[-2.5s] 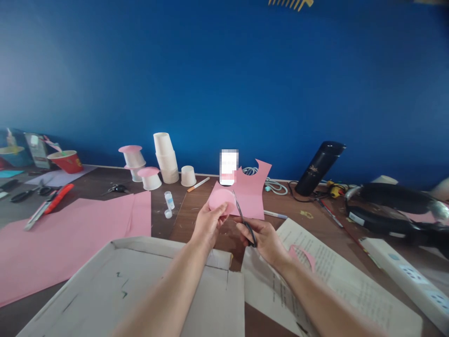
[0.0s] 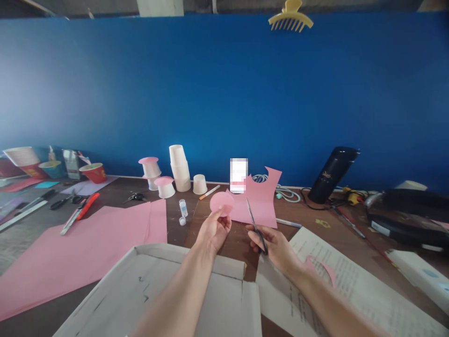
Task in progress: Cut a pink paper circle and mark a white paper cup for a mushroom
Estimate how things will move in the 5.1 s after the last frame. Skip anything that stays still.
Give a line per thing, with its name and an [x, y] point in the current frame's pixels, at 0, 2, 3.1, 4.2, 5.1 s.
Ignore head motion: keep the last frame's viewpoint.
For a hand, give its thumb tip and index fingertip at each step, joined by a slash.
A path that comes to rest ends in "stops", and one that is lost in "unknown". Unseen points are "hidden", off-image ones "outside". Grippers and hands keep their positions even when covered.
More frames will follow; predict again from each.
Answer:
pink paper circle: [222, 204] [230, 204] [231, 205] [236, 207] [236, 207]
black-handled scissors: [255, 227] [255, 229] [249, 237] stops
left hand: [224, 207]/[220, 207] [228, 208]/[226, 208] [230, 207]/[226, 209] [235, 209]/[232, 210] [236, 209]/[232, 211]
right hand: [249, 232]/[246, 229] [249, 235]/[248, 229] [245, 244]/[244, 244] [243, 246]/[243, 245] unknown

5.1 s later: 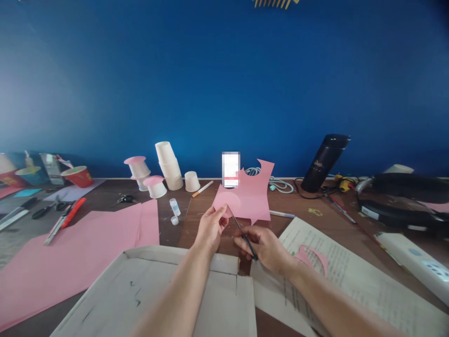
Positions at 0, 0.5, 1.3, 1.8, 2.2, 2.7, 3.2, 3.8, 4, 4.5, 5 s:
pink paper circle: [228, 203] [227, 202] [227, 204] [227, 204] [227, 203] [226, 204] [226, 204] [226, 204] [227, 204] [217, 200] [223, 199]
black-handled scissors: [242, 233] [241, 233] [241, 233] [240, 233] [240, 233] [240, 233] [241, 234] [241, 235] [240, 234] [243, 234] [245, 241]
left hand: [227, 205]/[224, 207] [227, 205]/[224, 209] [228, 205]/[224, 211] [228, 205]/[224, 210] [227, 204]/[223, 211] [228, 204]/[223, 210] [228, 204]/[224, 211] [228, 205]/[224, 209] [228, 206]/[224, 209] [217, 200]/[214, 204] [221, 203]/[217, 205]

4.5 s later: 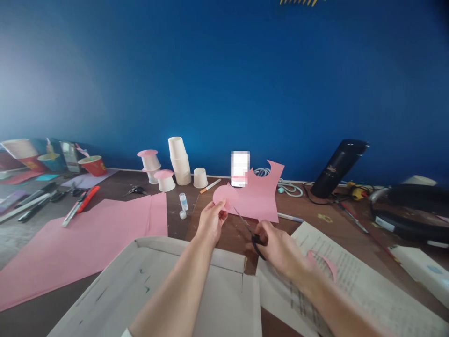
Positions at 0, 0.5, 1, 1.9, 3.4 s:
pink paper circle: [227, 198] [233, 198] [239, 200] [257, 216] [261, 222]
black-handled scissors: [251, 233] [254, 241] [258, 248] [257, 253] [257, 253]
left hand: [226, 198]/[223, 202] [230, 201]/[226, 203] [236, 204]/[233, 206] [253, 219]/[251, 216] [252, 228]/[250, 234]
right hand: [251, 243]/[256, 236] [262, 255]/[255, 239] [274, 256]/[266, 243] [262, 218]/[260, 215] [273, 212]/[270, 213]

